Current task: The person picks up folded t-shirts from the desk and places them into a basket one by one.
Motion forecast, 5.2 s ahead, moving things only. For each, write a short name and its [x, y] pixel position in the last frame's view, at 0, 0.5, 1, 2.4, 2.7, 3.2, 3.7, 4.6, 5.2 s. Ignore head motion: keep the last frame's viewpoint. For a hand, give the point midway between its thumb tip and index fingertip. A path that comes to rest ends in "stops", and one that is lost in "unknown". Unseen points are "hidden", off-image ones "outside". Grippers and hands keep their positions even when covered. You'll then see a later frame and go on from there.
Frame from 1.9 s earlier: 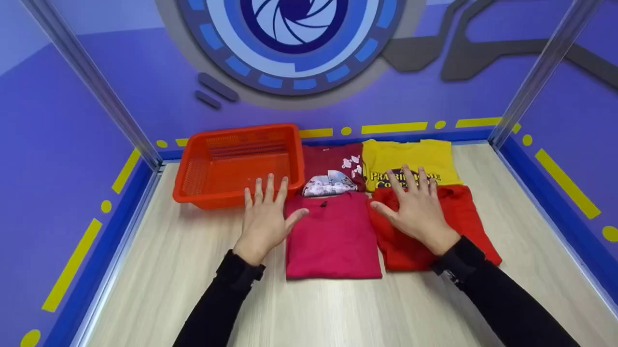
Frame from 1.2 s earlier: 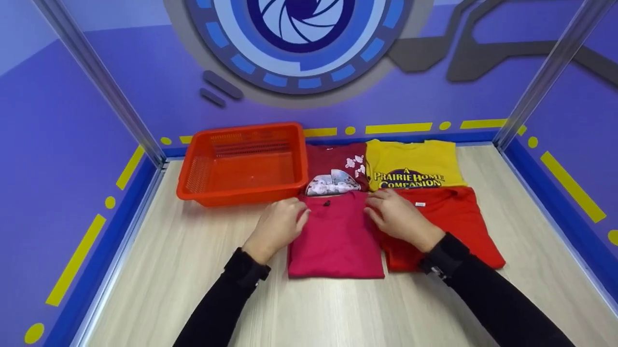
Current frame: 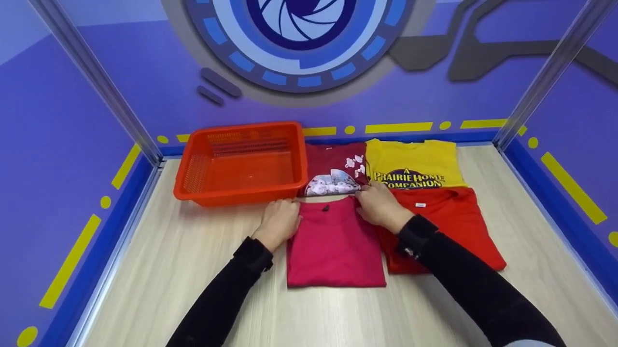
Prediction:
pink folded t-shirt: [335, 243] [334, 243] [333, 239] [267, 198] [243, 186] [239, 169] [239, 174] [240, 171] [237, 166]
left hand: [303, 216] [303, 219] [301, 212] [227, 181] [203, 160] [205, 139] [212, 153] stops
right hand: [363, 208] [362, 212] [360, 202] [313, 173] [291, 155] [278, 137] [279, 149] stops

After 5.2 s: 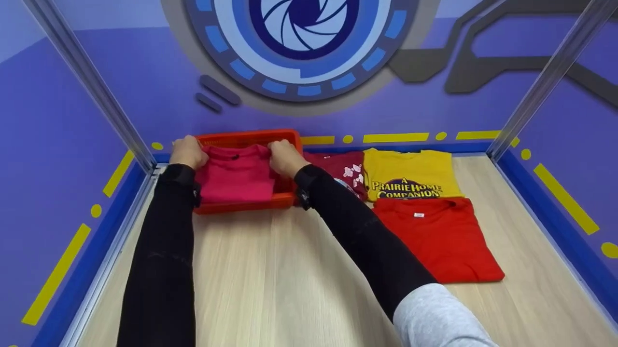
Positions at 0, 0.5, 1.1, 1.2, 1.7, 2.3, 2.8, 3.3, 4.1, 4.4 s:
pink folded t-shirt: [236, 174] [241, 173] [242, 169] [244, 169] [249, 172] stops
red folded t-shirt: [440, 238] [440, 238] [440, 238] [440, 238] [440, 238] [440, 238] [430, 239] [423, 241] [347, 250] [341, 251]
left hand: [208, 162] [210, 167] [216, 154] [216, 152] [238, 149] [351, 225] [412, 249] [391, 258] [324, 259] [319, 256]
right hand: [275, 160] [278, 163] [278, 155] [278, 154] [274, 151] [341, 201] [431, 223] [434, 235] [363, 243] [357, 240]

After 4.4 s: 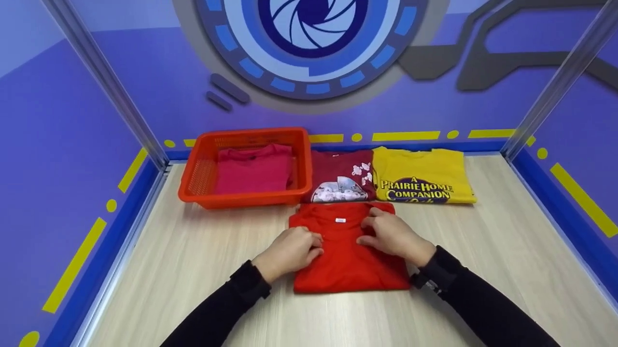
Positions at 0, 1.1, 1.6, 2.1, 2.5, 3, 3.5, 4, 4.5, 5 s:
red folded t-shirt: [347, 248] [348, 248] [349, 250] [345, 238] [318, 200] [266, 187] [237, 173] [243, 170] [249, 173] [251, 172]
left hand: [326, 253] [314, 216] [313, 220] [303, 212] [278, 189] [223, 155] [198, 139] [210, 139] [215, 150] [218, 152]
right hand: [364, 238] [381, 218] [382, 211] [385, 198] [370, 177] [316, 157] [286, 142] [289, 140] [289, 150] [293, 152]

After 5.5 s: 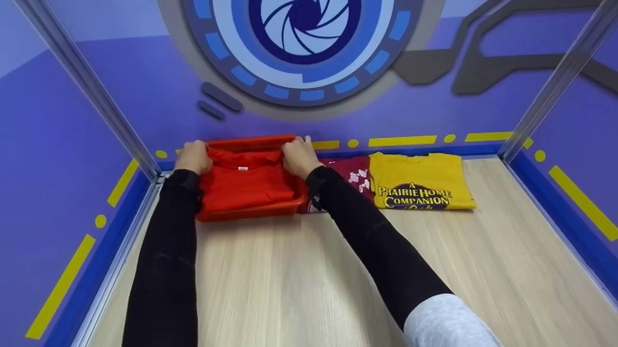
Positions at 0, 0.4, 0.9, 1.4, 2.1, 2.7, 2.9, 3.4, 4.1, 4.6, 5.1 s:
maroon t-shirt with blossom print: [349, 173] [349, 173] [349, 173] [349, 173] [349, 173] [349, 173] [340, 185] [339, 183] [335, 206] [337, 241] [340, 260]
left hand: [213, 159] [213, 161] [214, 152] [228, 187] [260, 188] [336, 219] [343, 213] [336, 205] [345, 238] [341, 276] [322, 264]
right hand: [290, 160] [291, 160] [292, 154] [280, 189] [294, 186] [366, 198] [367, 198] [356, 201] [356, 230] [369, 261] [367, 251]

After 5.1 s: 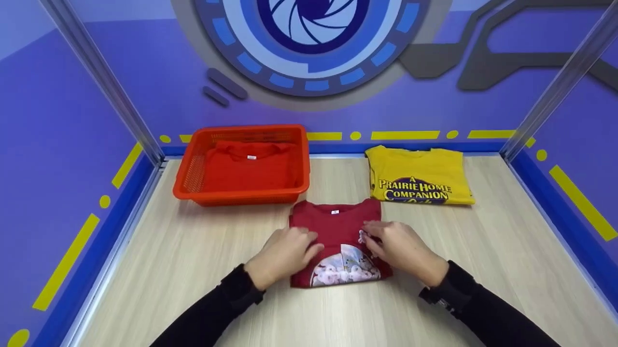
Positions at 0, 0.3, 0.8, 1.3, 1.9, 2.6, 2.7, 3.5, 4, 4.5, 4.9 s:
maroon t-shirt with blossom print: [338, 244] [337, 246] [337, 249] [337, 250] [339, 251] [310, 193] [303, 193] [234, 176] [240, 168] [244, 166] [247, 165]
left hand: [320, 252] [313, 245] [312, 217] [313, 220] [311, 222] [276, 184] [267, 179] [200, 150] [210, 141] [212, 149] [212, 151]
right hand: [365, 241] [364, 245] [369, 220] [366, 224] [370, 219] [350, 175] [345, 172] [289, 148] [289, 145] [288, 153] [289, 151]

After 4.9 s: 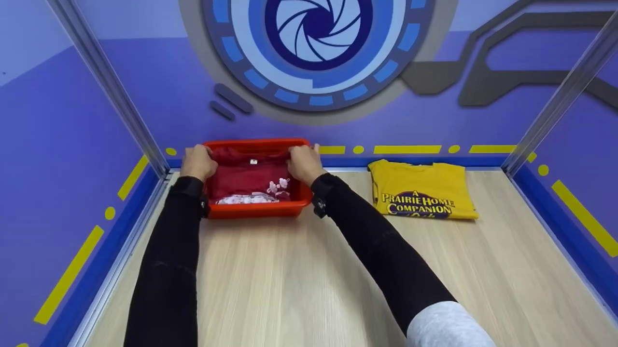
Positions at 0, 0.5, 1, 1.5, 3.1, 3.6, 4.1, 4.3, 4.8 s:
yellow printed t-shirt: [421, 189] [421, 189] [421, 189] [421, 189] [419, 188] [394, 190] [366, 195] stops
left hand: [217, 163] [223, 156] [245, 191] [250, 203] [340, 229] [342, 234] [347, 227] [349, 214] [342, 215]
right hand: [293, 164] [290, 155] [282, 201] [283, 204] [439, 193] [411, 197] [384, 204] stops

